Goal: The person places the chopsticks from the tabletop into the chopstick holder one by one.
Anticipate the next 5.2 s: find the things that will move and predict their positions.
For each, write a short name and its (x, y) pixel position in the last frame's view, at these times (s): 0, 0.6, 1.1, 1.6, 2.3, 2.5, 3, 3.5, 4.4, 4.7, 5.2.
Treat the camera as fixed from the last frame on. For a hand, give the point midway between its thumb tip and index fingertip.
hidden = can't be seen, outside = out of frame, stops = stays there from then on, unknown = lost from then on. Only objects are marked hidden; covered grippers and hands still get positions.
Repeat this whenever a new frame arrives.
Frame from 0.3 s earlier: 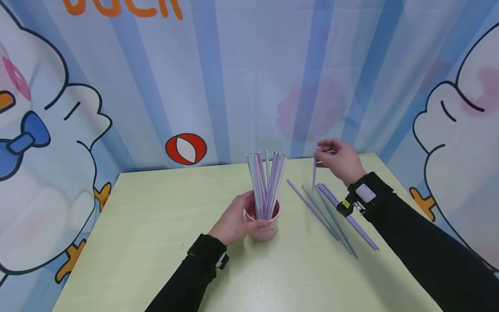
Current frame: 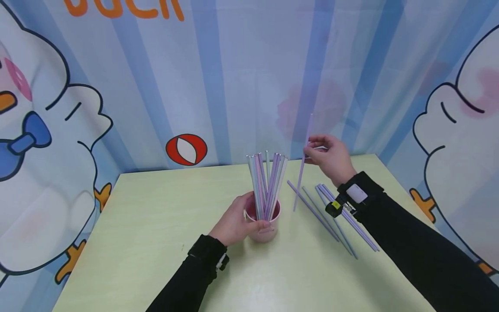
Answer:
purple chopstick: (303, 163) (289, 166) (283, 178) (281, 187) (280, 191) stops
right hand: (301, 146) (290, 151) (285, 167) (281, 178) (279, 186) (279, 187) (301, 183) (326, 188) (333, 198) stops

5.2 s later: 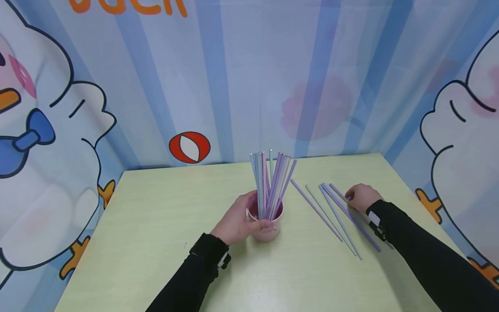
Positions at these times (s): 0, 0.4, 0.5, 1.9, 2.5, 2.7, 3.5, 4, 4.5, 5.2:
purple chopstick: (359, 215) (363, 216) (363, 216) (316, 173) (302, 161) (299, 166) (286, 183) (283, 190) stops
right hand: (340, 198) (343, 198) (344, 198) (313, 156) (303, 149) (299, 155) (286, 177) (283, 185) (282, 187) (315, 183)

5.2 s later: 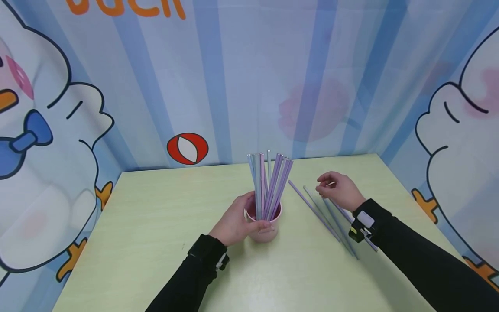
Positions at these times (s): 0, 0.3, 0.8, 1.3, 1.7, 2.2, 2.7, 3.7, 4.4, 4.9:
light blue chopstick: (348, 217) (348, 217) (348, 216) (348, 216) (352, 217) (359, 217) (362, 218) (325, 174) (302, 160) (292, 174)
right hand: (312, 184) (325, 189) (332, 197) (332, 198) (334, 198) (341, 199) (343, 200) (319, 164) (303, 149) (293, 164)

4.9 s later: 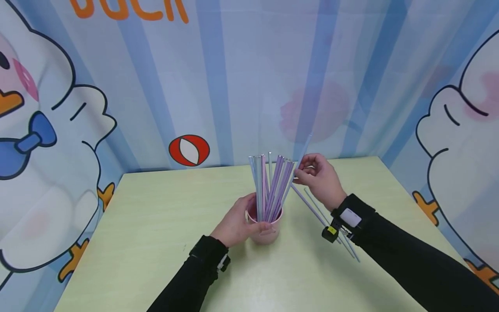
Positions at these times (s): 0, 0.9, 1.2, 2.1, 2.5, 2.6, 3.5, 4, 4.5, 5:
light blue chopstick: (293, 176) (284, 191) stops
purple chopstick: (348, 219) (348, 219) (348, 219) (348, 219) (348, 219) (348, 219) (348, 219) (351, 220) (357, 222) (354, 210)
right hand: (294, 166) (283, 187) (283, 188) (287, 190) (310, 186) (316, 187) (328, 200) (331, 201) (337, 203) (336, 191)

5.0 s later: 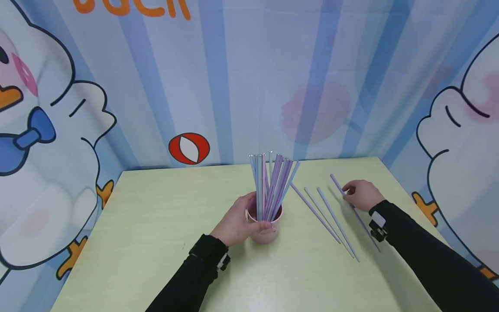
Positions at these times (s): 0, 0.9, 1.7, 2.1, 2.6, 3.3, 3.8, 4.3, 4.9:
purple chopstick: (354, 211) (315, 172) (298, 170) (292, 181) (286, 188) (283, 192) stops
right hand: (336, 191) (316, 153) (301, 159) (294, 169) (288, 179) (283, 188) (287, 189) (309, 189) (322, 198)

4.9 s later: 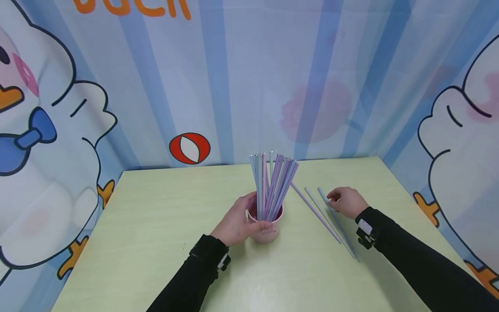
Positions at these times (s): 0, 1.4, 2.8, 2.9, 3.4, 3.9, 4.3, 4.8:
light blue chopstick: (338, 224) (355, 226) (311, 175) (309, 172) (299, 170) (291, 182) (287, 189) (286, 191)
right hand: (322, 198) (336, 206) (311, 158) (310, 155) (303, 156) (294, 170) (289, 181) (285, 186)

